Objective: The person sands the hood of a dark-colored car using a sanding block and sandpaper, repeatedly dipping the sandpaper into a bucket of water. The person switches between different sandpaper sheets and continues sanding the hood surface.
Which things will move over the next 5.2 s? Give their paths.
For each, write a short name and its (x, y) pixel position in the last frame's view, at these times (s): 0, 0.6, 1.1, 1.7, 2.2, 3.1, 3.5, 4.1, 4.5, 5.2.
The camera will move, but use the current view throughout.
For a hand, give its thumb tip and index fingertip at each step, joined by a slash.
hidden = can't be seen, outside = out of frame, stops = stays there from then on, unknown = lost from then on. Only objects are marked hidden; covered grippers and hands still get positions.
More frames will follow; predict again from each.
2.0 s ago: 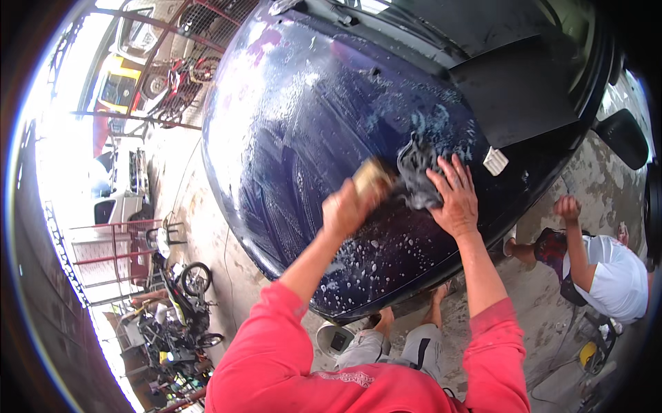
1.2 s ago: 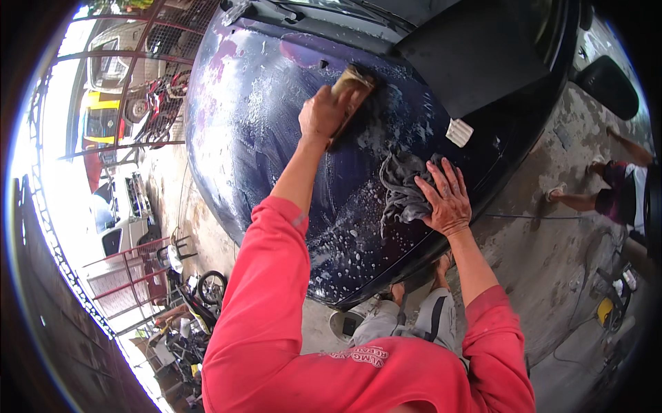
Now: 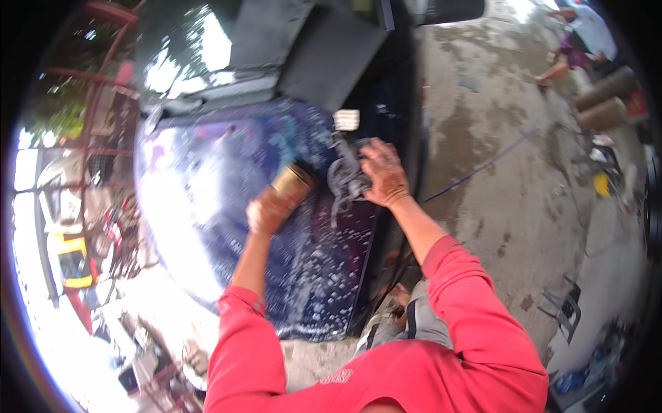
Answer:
wooden-handled sanding block: (288, 190) (297, 236) (297, 238) (297, 260) (292, 253) (304, 149) (294, 209) (305, 183) (288, 256) (297, 180)
gray rag: (349, 173) (349, 171) (347, 151) stops
left hand: (289, 196)/(280, 198) (306, 237)/(288, 241) (301, 237)/(291, 244) (302, 258)/(295, 263) (293, 252)/(285, 260) (302, 138)/(297, 150) (295, 205)/(288, 216) (305, 181)/(296, 191) (284, 241)/(282, 249) (296, 175)/(290, 190)
right hand: (361, 185)/(361, 164) (363, 181)/(362, 157) (360, 162)/(361, 137) stops

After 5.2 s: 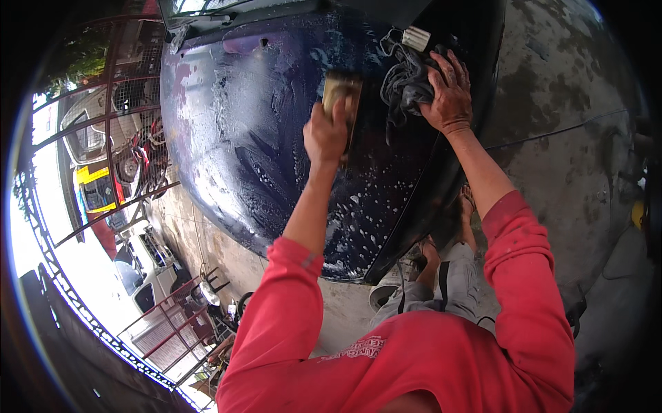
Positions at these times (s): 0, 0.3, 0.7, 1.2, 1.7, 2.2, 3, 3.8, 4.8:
wooden-handled sanding block: (340, 106) (356, 57) (356, 60) (344, 91) (304, 233) (378, 303) (415, 273) (415, 321) (329, 186)
left hand: (340, 101)/(330, 117) (359, 47)/(343, 61) (356, 51)/(340, 63) (337, 75)/(324, 91) (276, 248)/(292, 231) (371, 314)/(372, 309) (408, 283)/(414, 281) (402, 322)/(406, 319) (332, 194)/(319, 190)
right hand: (416, 95)/(423, 69) (418, 100)/(426, 71) (412, 109)/(420, 71) (508, 203)/(510, 194) (554, 241)/(561, 232) (391, 174)/(384, 138) (371, 148)/(383, 103) (388, 190)/(383, 154) (465, 62)/(495, 71)

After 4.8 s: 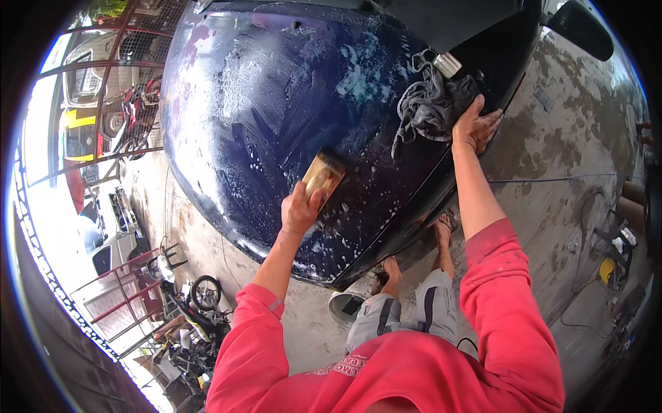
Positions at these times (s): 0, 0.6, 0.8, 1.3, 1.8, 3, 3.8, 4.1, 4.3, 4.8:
wooden-handled sanding block: (322, 181) (343, 133) (366, 95) (375, 92) (362, 100) (349, 115) (324, 153) (350, 122) (315, 173) (316, 181)
left hand: (324, 189)/(311, 182) (345, 134)/(329, 137) (372, 86)/(355, 90) (381, 82)/(362, 83) (365, 105)/(343, 101) (356, 118)/(349, 108) (330, 155)/(319, 142) (356, 121)/(339, 93) (323, 175)/(308, 154) (319, 190)/(311, 164)
right hand: (479, 96)/(502, 111) (432, 113)/(479, 113) stops

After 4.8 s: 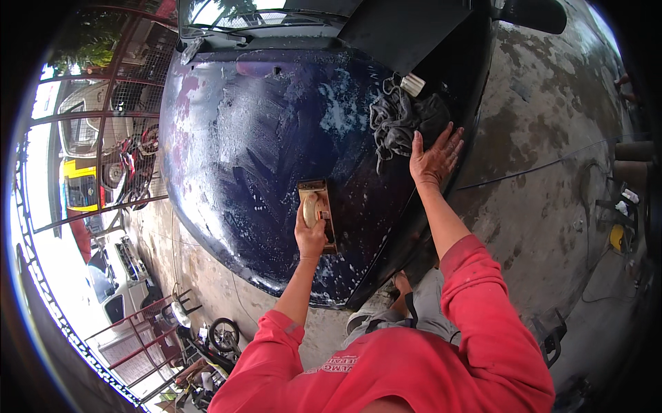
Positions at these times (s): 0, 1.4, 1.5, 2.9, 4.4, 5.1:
wooden-handled sanding block: (316, 213) (340, 125) (333, 145) (308, 208) (349, 248) (368, 213)
gray rag: (403, 122) (403, 122) (403, 122) (403, 122) (412, 148) (440, 121)
left hand: (319, 220)/(309, 198) (344, 126)/(325, 114) (337, 145)/(319, 131) (308, 209)/(288, 206) (357, 262)/(346, 251) (377, 213)/(361, 208)
right hand: (413, 130)/(453, 121) (419, 131)/(457, 121) (419, 131)/(457, 121) (436, 115)/(473, 104) (424, 149)/(444, 121) (420, 132)/(465, 115)

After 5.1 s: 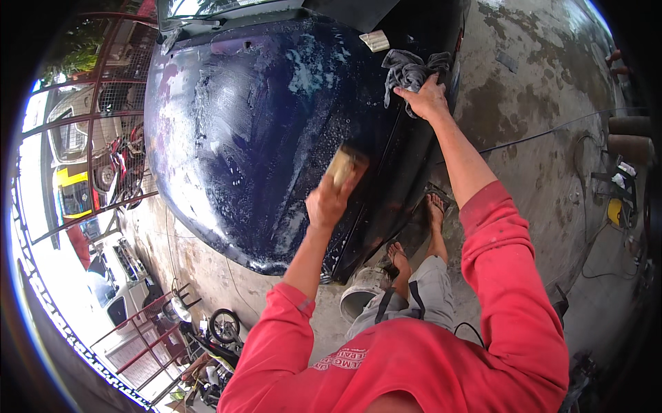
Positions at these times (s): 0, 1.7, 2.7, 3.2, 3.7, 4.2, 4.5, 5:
wooden-handled sanding block: (343, 173) (346, 112) (333, 139) (316, 189) (313, 163) (316, 105) (309, 188) (314, 208)
gray rag: (411, 74) (394, 69) (394, 71) (391, 71) (393, 70) (392, 72) (390, 74) (397, 70)
left hand: (353, 172)/(337, 170) (356, 117)/(338, 123) (349, 144)/(331, 146) (325, 194)/(311, 181) (321, 159)/(309, 158) (317, 94)/(310, 97) (288, 192)/(296, 175) (293, 213)/(300, 194)
right hand: (393, 90)/(440, 72) (397, 118)/(416, 52) (404, 109)/(422, 40) (397, 111)/(416, 42) (394, 112)/(413, 45) (394, 110)/(413, 42) (399, 109)/(417, 40) (409, 104)/(423, 37)

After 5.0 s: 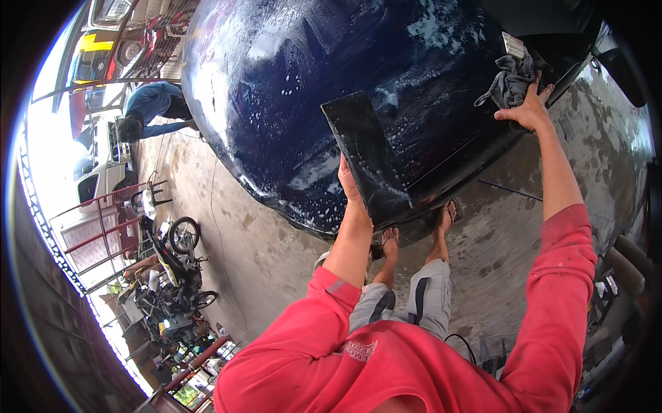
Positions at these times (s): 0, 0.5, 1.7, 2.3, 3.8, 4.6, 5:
wooden-handled sanding block: (366, 158) (370, 185) (421, 107) (378, 41) stops
gray rag: (513, 81) (507, 83) (500, 79) (518, 83) (489, 89) (466, 106) (457, 117)
small black sandpaper pad: (346, 281) (346, 281) (346, 281) (346, 281) (338, 266) (301, 259) (360, 145)
left hand: (340, 152)/(357, 136) (376, 194)/(364, 182) (427, 118)/(408, 108) (392, 153)/(373, 123) (357, 266)/(341, 270) (302, 246)/(312, 242) (372, 140)/(351, 134)
right hand: (497, 113)/(541, 70) (492, 113)/(539, 71) (488, 112)/(533, 69) (504, 112)/(543, 70) (470, 139)/(511, 89) (432, 156)/(483, 106) (477, 117)/(484, 108)

